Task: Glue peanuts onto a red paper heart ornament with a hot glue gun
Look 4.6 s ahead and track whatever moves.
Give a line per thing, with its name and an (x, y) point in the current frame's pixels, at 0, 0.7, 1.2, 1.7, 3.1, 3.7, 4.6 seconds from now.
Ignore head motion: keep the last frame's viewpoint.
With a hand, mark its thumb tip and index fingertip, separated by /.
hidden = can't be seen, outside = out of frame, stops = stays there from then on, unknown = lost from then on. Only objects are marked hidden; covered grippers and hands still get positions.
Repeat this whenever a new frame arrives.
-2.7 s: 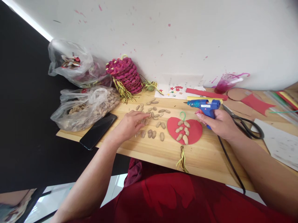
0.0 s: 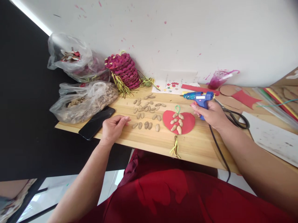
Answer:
left hand: (127, 116)/(129, 121) (126, 113)/(127, 120) (146, 78)/(146, 83) (140, 103)/(141, 102) (143, 103)/(145, 104) (145, 104)/(150, 108) (146, 102)/(145, 102)

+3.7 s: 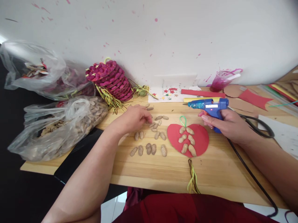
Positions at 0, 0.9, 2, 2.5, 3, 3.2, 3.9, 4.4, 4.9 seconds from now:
left hand: (142, 119)/(150, 123) (143, 116)/(142, 116) (136, 108)/(139, 108) (139, 111)/(141, 110) (131, 105)/(135, 104) (129, 105)/(131, 106) (140, 106)/(144, 106) (141, 107)/(144, 107) (139, 108)/(144, 103)

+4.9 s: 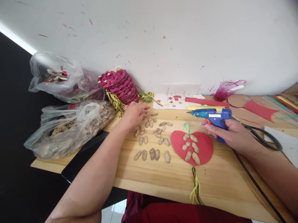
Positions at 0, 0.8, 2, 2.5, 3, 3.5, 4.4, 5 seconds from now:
left hand: (144, 114)/(149, 109) (146, 115)/(151, 111) (145, 122)/(146, 124) (140, 132)/(142, 133) (145, 131)/(149, 131) (148, 137)/(153, 130) (152, 138)/(160, 130) (153, 138)/(159, 131)

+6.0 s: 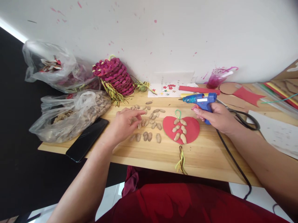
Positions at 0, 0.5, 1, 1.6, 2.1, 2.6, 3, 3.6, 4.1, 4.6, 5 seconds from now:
blue hot glue gun: (202, 101) (202, 101) (202, 101) (203, 101) (203, 101) (202, 102) (202, 101) (215, 96) (220, 96) (218, 96) (217, 97)
left hand: (139, 120)/(146, 113) (152, 125)/(161, 118) (158, 128)/(160, 123) (156, 123)/(158, 118) (140, 120)/(143, 118) (138, 118)/(140, 120) (204, 157)/(212, 142) outside (296, 202)/outside (179, 191)/(183, 158) (145, 141)/(146, 122)
right hand: (192, 109)/(196, 113) (192, 109)/(196, 113) (191, 109)/(196, 113) (191, 109)/(197, 114) (192, 109)/(197, 113) (192, 110)/(197, 113) (192, 109)/(197, 113) (200, 104)/(207, 105) (203, 101)/(209, 104) (200, 101)/(206, 103) (200, 102)/(207, 102)

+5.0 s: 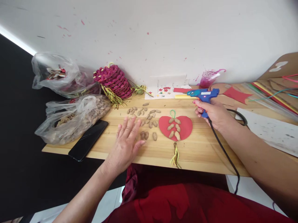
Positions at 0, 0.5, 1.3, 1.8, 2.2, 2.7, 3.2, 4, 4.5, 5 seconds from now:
bunch of loose peanuts: (145, 120) (144, 117) (143, 115) (143, 112) (144, 106) stops
left hand: (142, 139)/(142, 121) (157, 130)/(152, 115) (154, 122)/(154, 112) (154, 116)/(152, 107) (134, 107)/(136, 100) (135, 119)/(145, 112) (155, 122)/(157, 121) unknown

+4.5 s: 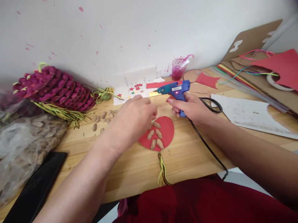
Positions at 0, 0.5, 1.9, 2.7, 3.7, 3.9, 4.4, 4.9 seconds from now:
blue hot glue gun: (176, 90) (176, 91) (184, 85) (188, 93) (188, 93) (188, 93) (187, 94) (187, 96)
peanut in shell: (157, 125) (158, 125) (155, 118) (144, 94) (144, 95) (144, 95) (143, 95) (139, 92)
left hand: (152, 114)/(153, 117) (155, 122)/(155, 125) (154, 114)/(156, 116) (146, 96)/(144, 103) (146, 96)/(143, 103) (145, 96)/(143, 103) (145, 96)/(142, 103) (141, 95)/(140, 101)
right hand: (165, 100)/(170, 101) (165, 102)/(170, 104) (175, 92)/(172, 100) (181, 98)/(175, 115) (179, 99)/(177, 115) (179, 98)/(178, 115) (178, 100)/(178, 117) (178, 103)/(176, 118)

